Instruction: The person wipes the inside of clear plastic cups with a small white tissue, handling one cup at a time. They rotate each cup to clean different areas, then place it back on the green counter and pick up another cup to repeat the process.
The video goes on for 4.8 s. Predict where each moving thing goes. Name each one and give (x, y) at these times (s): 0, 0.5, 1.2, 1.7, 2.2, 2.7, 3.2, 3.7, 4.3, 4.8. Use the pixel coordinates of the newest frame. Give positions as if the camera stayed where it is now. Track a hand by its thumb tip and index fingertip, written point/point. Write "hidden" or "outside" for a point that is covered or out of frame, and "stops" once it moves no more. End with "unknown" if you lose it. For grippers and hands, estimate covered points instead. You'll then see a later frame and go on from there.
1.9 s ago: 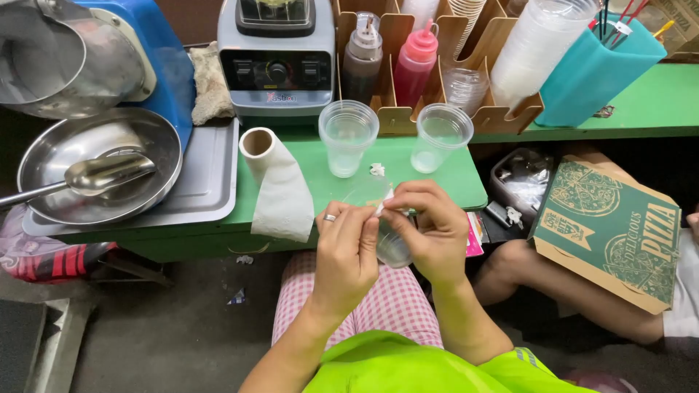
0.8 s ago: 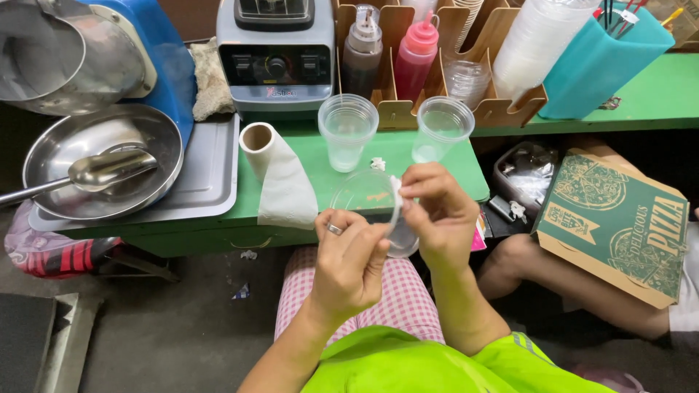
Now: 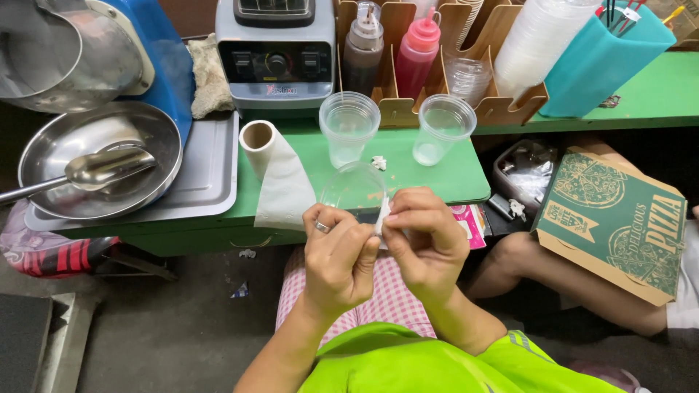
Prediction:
clear plastic cup: (360, 202) (358, 201) (367, 244) (384, 277) (334, 239) (347, 232) (402, 273) (436, 68) (453, 111) (447, 117)
small white tissue: (382, 215) (386, 219) (404, 217) (382, 218) (370, 220) (376, 197) (370, 229) (367, 250) (415, 229) (429, 183)
left hand: (374, 240)/(378, 237) (375, 241)/(371, 247) (376, 302)/(365, 299) (363, 343)/(356, 328) (348, 277)/(335, 243) (364, 279)/(348, 277) (350, 311)/(364, 294) (445, 93)/(437, 90) (470, 130)/(455, 116) (430, 184)/(416, 179)
right hand: (380, 221)/(387, 223) (388, 230)/(395, 230) (410, 225)/(413, 205) (396, 220)/(381, 211) (372, 216)/(365, 216) (382, 197)/(386, 185) (327, 263)/(333, 255) (375, 247)/(362, 239) (422, 226)/(414, 216) (436, 184)/(433, 174)

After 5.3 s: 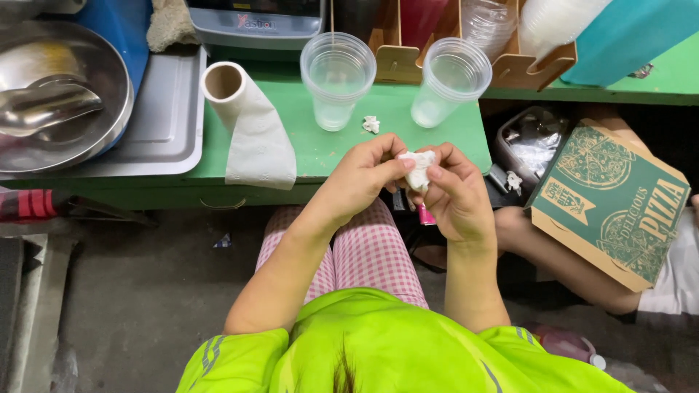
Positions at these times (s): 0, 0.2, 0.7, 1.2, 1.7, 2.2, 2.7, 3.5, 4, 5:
clear plastic cup: (337, 75) (337, 75) (338, 74) (336, 88) (338, 94) outside outside (371, 119) (366, 129) (371, 150)
small white tissue: (417, 169) (418, 166) (398, 140) (392, 122) (390, 121) (410, 114) (457, 117) (398, 117) (399, 138) (395, 164)
short stack of clear plastic cups: (336, 87) (336, 87) (336, 86) (337, 97) (340, 102) (347, 92) stops
left hand: (411, 164)/(409, 168) (411, 164)/(404, 168) (318, 36)/(324, 41) (320, 50)/(325, 51) (339, 61)/(331, 60) outside (372, 28)/(374, 15) (389, 143)/(397, 122) (368, 153)/(398, 141) (359, 176)/(387, 182)
right hand: (430, 168)/(430, 166) (418, 176)/(427, 157) (396, 138)/(392, 132) (392, 124)/(385, 100) (389, 121)/(383, 90) (402, 120)/(416, 111) (451, 120)/(462, 108) (400, 139)/(408, 128) (387, 148)/(397, 156) (382, 162)/(391, 179)

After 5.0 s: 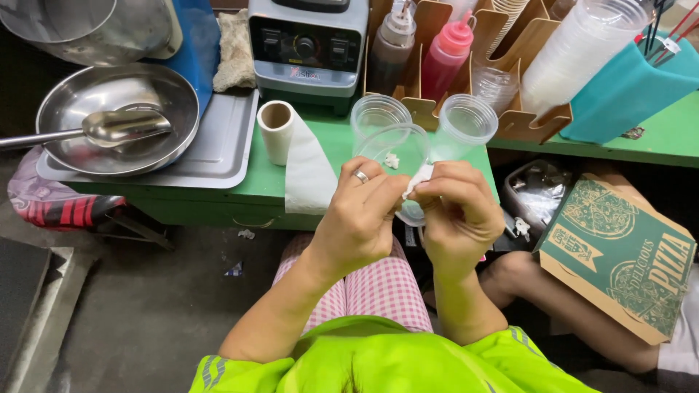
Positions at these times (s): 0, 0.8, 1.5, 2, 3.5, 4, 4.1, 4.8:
clear plastic cup: (399, 169) (395, 206) (382, 189) (377, 188) (374, 194) (378, 208) (381, 215) (357, 186)
small white tissue: (419, 179) (438, 190) (413, 191) (408, 205) (423, 207) (425, 215) (428, 211) (406, 196)
left hand: (390, 186)/(413, 193) (401, 244)/(419, 246) (409, 215)/(394, 217) (403, 220)/(391, 222) (401, 224)/(398, 236) (399, 264)/(384, 270) (400, 278)/(384, 280) (389, 229)/(374, 228)
right hand: (408, 178)/(416, 191) (435, 190)/(426, 177) (408, 191)/(404, 189) (402, 194)/(404, 186) (419, 211)/(435, 219) (428, 218)/(443, 219) (429, 210)/(447, 215) (412, 195)/(400, 201)

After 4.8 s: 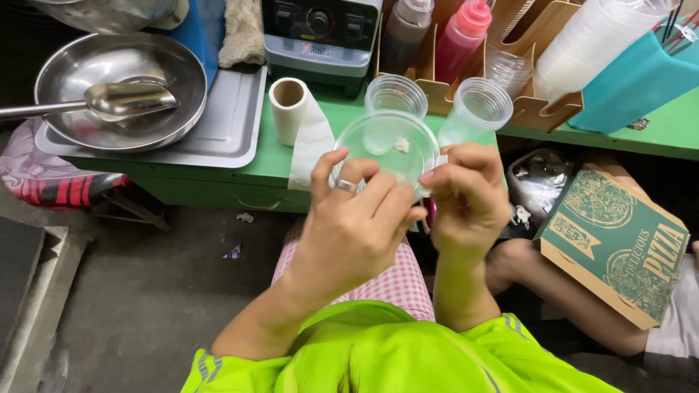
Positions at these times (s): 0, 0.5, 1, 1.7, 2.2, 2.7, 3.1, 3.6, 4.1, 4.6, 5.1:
clear plastic cup: (388, 160) (405, 179) (411, 186) (432, 217) (399, 174) (436, 230) (450, 256) (348, 201) (370, 212) stops
small white tissue: (431, 175) (452, 184) (457, 187) (447, 172) (445, 187) (441, 174) (377, 203) (417, 162) (399, 176) (394, 175) (405, 193)
left hand: (422, 205)/(402, 205) (452, 235)/(422, 244) (445, 243)/(409, 251) (421, 273)/(408, 253) (431, 201)/(413, 225) (442, 284)/(414, 282) (441, 308)/(422, 297) (335, 183)/(359, 173) (380, 181)/(377, 184) (372, 177)/(367, 187) (378, 186)/(371, 196)
right hand: (437, 174)/(426, 180) (451, 177)/(473, 184) (456, 181)/(476, 189) (452, 193)/(461, 191) (446, 192)/(461, 194) (448, 184)/(456, 170) (381, 201)/(388, 195) (412, 169)/(423, 145) (405, 179)/(419, 169) (409, 176)/(417, 153) (420, 202)/(412, 193)

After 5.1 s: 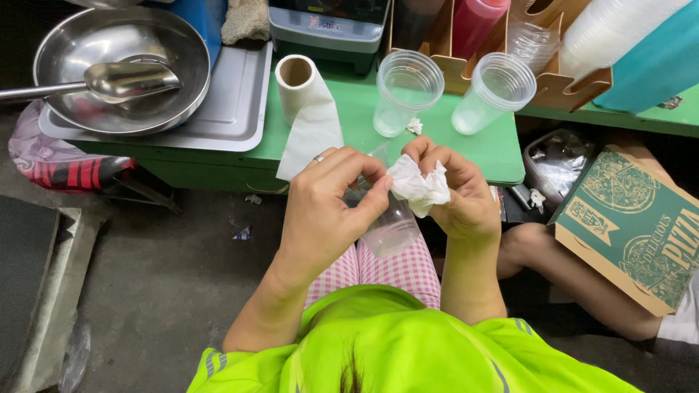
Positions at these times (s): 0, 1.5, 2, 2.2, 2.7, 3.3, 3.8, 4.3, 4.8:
clear plastic cup: (380, 207) (382, 187) (399, 182) (396, 177) (396, 162) (399, 167) (411, 188) (425, 222) (379, 174)
small white tissue: (418, 183) (424, 186) (440, 157) (419, 164) (421, 157) (429, 168) (454, 178) (463, 177) (403, 195)
left hand: (390, 176)/(383, 187) (414, 185)/(413, 183) (394, 168)/(397, 160) (396, 169)/(397, 167) (397, 175)/(417, 158) (395, 184)/(424, 177) (401, 217)/(435, 222) (400, 270)/(443, 260) (411, 201)/(398, 200)
right hand: (434, 192)/(425, 182) (416, 187)/(409, 180) (447, 143)/(447, 152) (432, 147)/(424, 162) (423, 159)/(425, 161) (429, 160)/(428, 173) (446, 164)/(455, 185) (456, 187)/(477, 184) (410, 207)/(406, 201)

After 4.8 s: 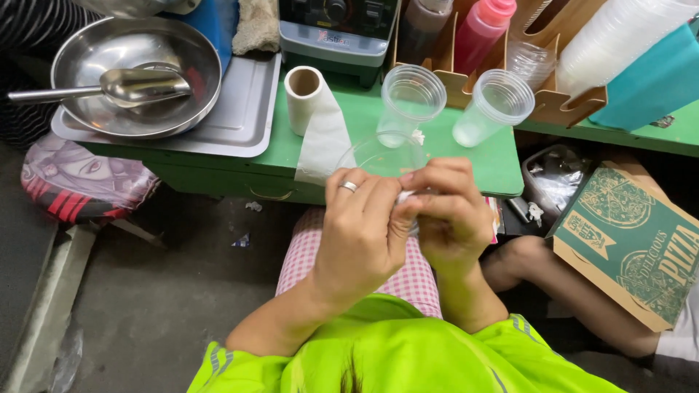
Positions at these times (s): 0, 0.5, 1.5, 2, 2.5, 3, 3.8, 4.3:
clear plastic cup: (384, 177) (403, 192) (402, 215) (423, 231) (432, 173) (391, 121) (387, 140) (380, 158)
small white tissue: (406, 198) (432, 212) (436, 194) (428, 183) (380, 179) (420, 158) (422, 134) (413, 143)
left hand: (415, 203)/(402, 203) (426, 230)/(407, 231) (423, 228)/(416, 222) (419, 278)/(424, 262) (403, 226)/(410, 202) (397, 167)/(398, 156) (387, 173)/(399, 177) (371, 186)/(374, 196)
right hand: (413, 210)/(409, 204) (434, 192)/(435, 224) (444, 182)/(443, 194) (425, 185)/(438, 182) (381, 197)/(366, 186) (429, 159)/(422, 143) (431, 128)/(426, 133) (411, 146)/(413, 149)

